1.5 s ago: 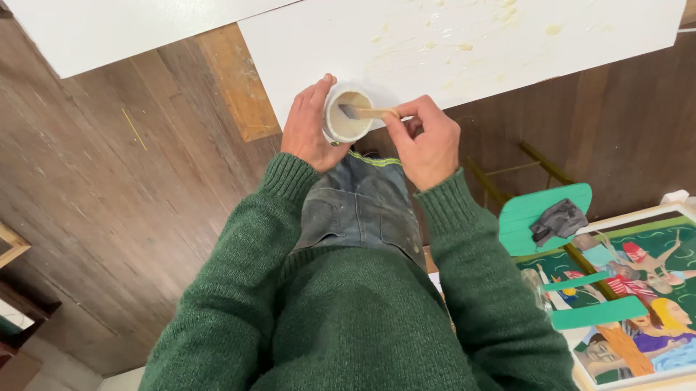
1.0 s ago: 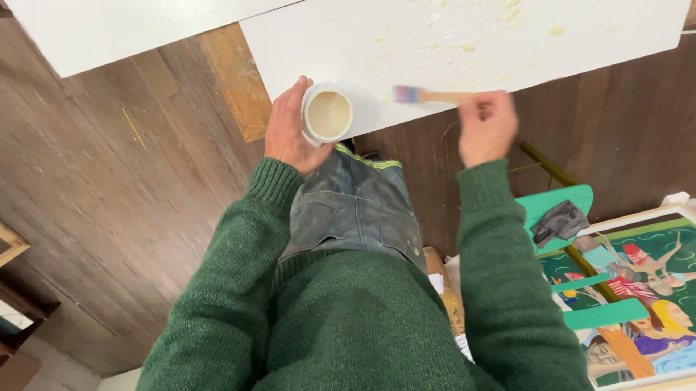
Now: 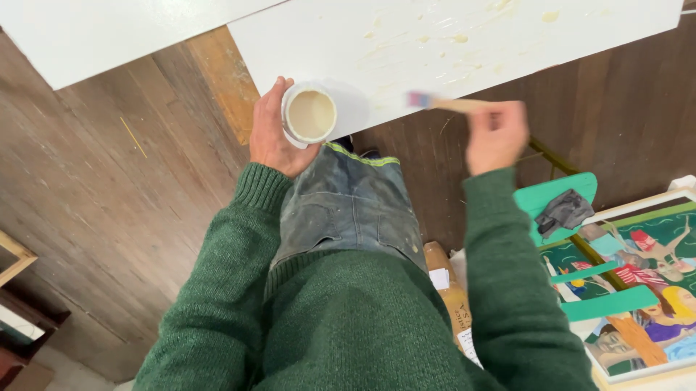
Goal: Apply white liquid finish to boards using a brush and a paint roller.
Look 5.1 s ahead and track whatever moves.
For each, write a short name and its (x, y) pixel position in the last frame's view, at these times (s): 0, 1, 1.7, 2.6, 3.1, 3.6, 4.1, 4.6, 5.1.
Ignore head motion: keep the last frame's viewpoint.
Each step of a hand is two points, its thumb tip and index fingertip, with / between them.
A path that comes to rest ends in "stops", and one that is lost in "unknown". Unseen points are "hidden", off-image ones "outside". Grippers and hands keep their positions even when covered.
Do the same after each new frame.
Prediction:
white plastic jar of finish: (309, 115) (308, 112) (306, 114) (298, 113) (290, 119) (284, 124) (278, 122) (275, 126) (268, 131)
wooden-handled paintbrush: (454, 104) (399, 89) (480, 93) (381, 112) (383, 80) (462, 37) (423, 49) (370, 58) (388, 66)
left hand: (320, 134)/(278, 78) (321, 130)/(276, 76) (317, 132)/(271, 80) (316, 131)/(263, 78) (301, 139)/(254, 84) (295, 145)/(251, 88) (292, 140)/(242, 85) (286, 147)/(240, 89) (278, 151)/(231, 95)
right hand: (477, 110)/(486, 114) (429, 90)/(439, 93) (506, 98)/(516, 104) (411, 112)/(425, 112) (424, 89)/(431, 93) (493, 44)/(498, 54) (455, 62)/(461, 65) (403, 68)/(408, 71) (435, 67)/(442, 74)

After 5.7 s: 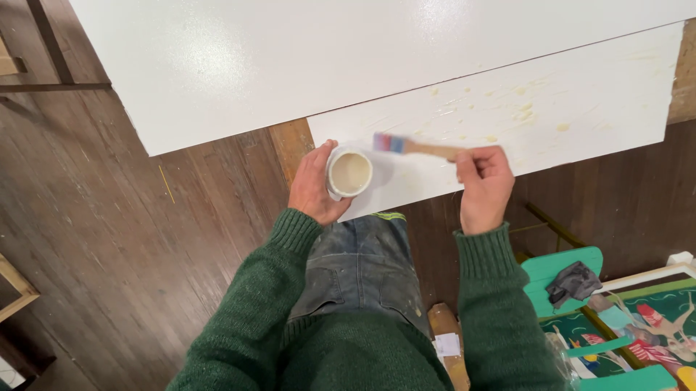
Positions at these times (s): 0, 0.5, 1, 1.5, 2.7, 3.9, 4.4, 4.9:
white plastic jar of finish: (349, 173) (349, 171) (345, 169) (343, 170) (341, 175) (369, 169) (358, 172) (358, 172)
wooden-handled paintbrush: (425, 149) (443, 111) (412, 107) (433, 146) (398, 126) (405, 167) (451, 146) (446, 159)
left hand: (351, 190)/(328, 140) (353, 191)/(329, 140) (348, 189)/(324, 140) (349, 188)/(321, 142) (345, 192)/(320, 147) (370, 187)/(351, 139) (361, 188)/(340, 144) (363, 187)/(337, 143)
right hand: (454, 156)/(458, 158) (465, 115)/(470, 119) (441, 106)/(449, 113) (473, 145)/(482, 145) (424, 125)/(431, 129) (431, 167)/(439, 165) (471, 148)/(480, 151) (469, 159)/(477, 161)

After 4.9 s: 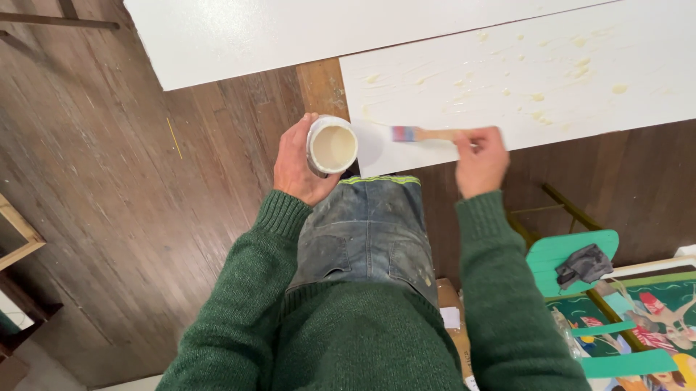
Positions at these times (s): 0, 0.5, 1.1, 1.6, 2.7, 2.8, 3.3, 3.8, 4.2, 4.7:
white plastic jar of finish: (332, 147) (333, 147) (336, 152) (327, 148) (330, 151) (337, 153) (348, 153) stops
wooden-handled paintbrush: (433, 135) (467, 136) (381, 155) (423, 149) (444, 153) (413, 158) (424, 161) (462, 162) (460, 168) (477, 165)
left hand: (340, 164)/(306, 115) (339, 167)/(310, 116) (335, 172)/(316, 119) (336, 167)/(306, 117) (334, 169)/(309, 121) (337, 172)/(318, 121) (347, 169)/(330, 121) (352, 165)/(329, 117) (351, 169)/(330, 119) (353, 169)/(335, 117)
right hand: (457, 135)/(465, 137) (495, 143)/(502, 146) (406, 158)/(415, 156) (447, 154)/(455, 156) (481, 158)/(491, 161) (450, 165)/(460, 164) (460, 167)/(469, 167) (488, 168)/(495, 173) (485, 173)/(493, 177) (501, 173)/(510, 178)

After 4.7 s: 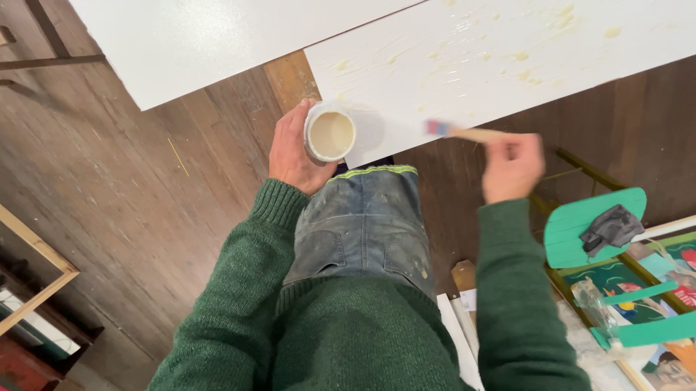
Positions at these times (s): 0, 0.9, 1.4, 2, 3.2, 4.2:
white plastic jar of finish: (329, 134) (332, 133) (330, 129) (331, 130) (325, 120) (324, 116)
wooden-handled paintbrush: (469, 134) (433, 113) (440, 100) (408, 100) (436, 57) (442, 37)
left hand: (336, 154)/(305, 100) (333, 157)/(309, 98) (336, 149)/(306, 95) (338, 153)/(305, 94) (331, 145)/(296, 86) (335, 136)/(293, 83)
right hand: (496, 138)/(505, 142) (465, 119)/(471, 122) (469, 107)/(474, 109) (442, 101)/(450, 102) (467, 63)/(472, 66) (474, 42)/(484, 44)

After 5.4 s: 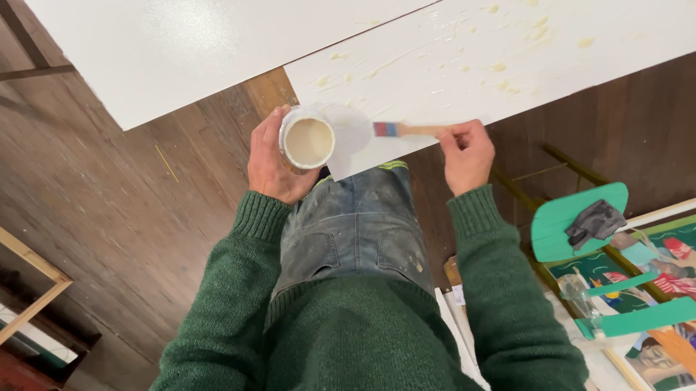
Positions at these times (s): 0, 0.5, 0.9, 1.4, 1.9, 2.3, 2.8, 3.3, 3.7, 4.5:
white plastic jar of finish: (308, 140) (306, 146) (308, 150) (308, 151) (311, 152) (311, 156) (314, 157) (316, 153) stops
wooden-handled paintbrush: (414, 130) (405, 129) (402, 148) (393, 157) (435, 152) (387, 166) (419, 156) (444, 149) (496, 127) (439, 121)
left hand: (321, 159)/(276, 108) (318, 165)/(278, 113) (315, 169)/(281, 117) (315, 169)/(280, 118) (314, 171)/(285, 118) (310, 176)/(289, 120) (315, 178)/(292, 123) (322, 168)/(291, 119) (321, 170)/(286, 117) (323, 169)/(284, 118)
right hand: (446, 133)/(455, 134) (433, 136)/(439, 140) (426, 152)/(438, 155) (424, 161)/(434, 164) (459, 158)/(469, 165) (418, 169)/(430, 171) (449, 165)/(457, 167) (467, 157)/(473, 164) (513, 139)/(521, 146) (461, 123)/(472, 126)

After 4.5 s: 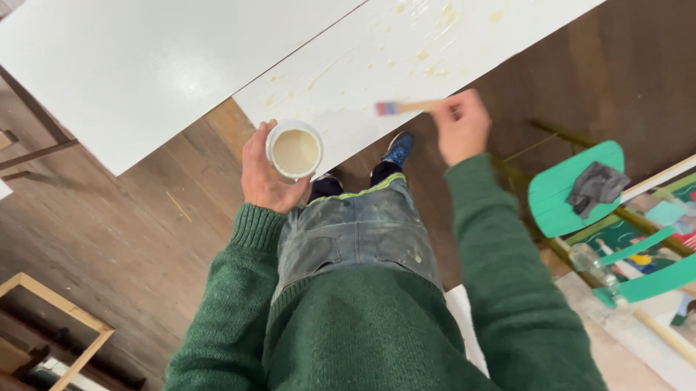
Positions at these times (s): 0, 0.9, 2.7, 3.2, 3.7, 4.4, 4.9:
white plastic jar of finish: (294, 150) (300, 125) hidden hidden hidden hidden hidden
wooden-handled paintbrush: (414, 106) (337, 117) hidden hidden hidden hidden hidden
paint roller with orange handle: hidden hidden outside outside outside outside (274, 108)
left hand: (309, 168)/(261, 124) (324, 143)/(257, 102) unknown
right hand: (436, 105)/(446, 106) (372, 105)/(384, 89) (361, 52)/(359, 50) outside outside outside (307, 110)/(303, 95)

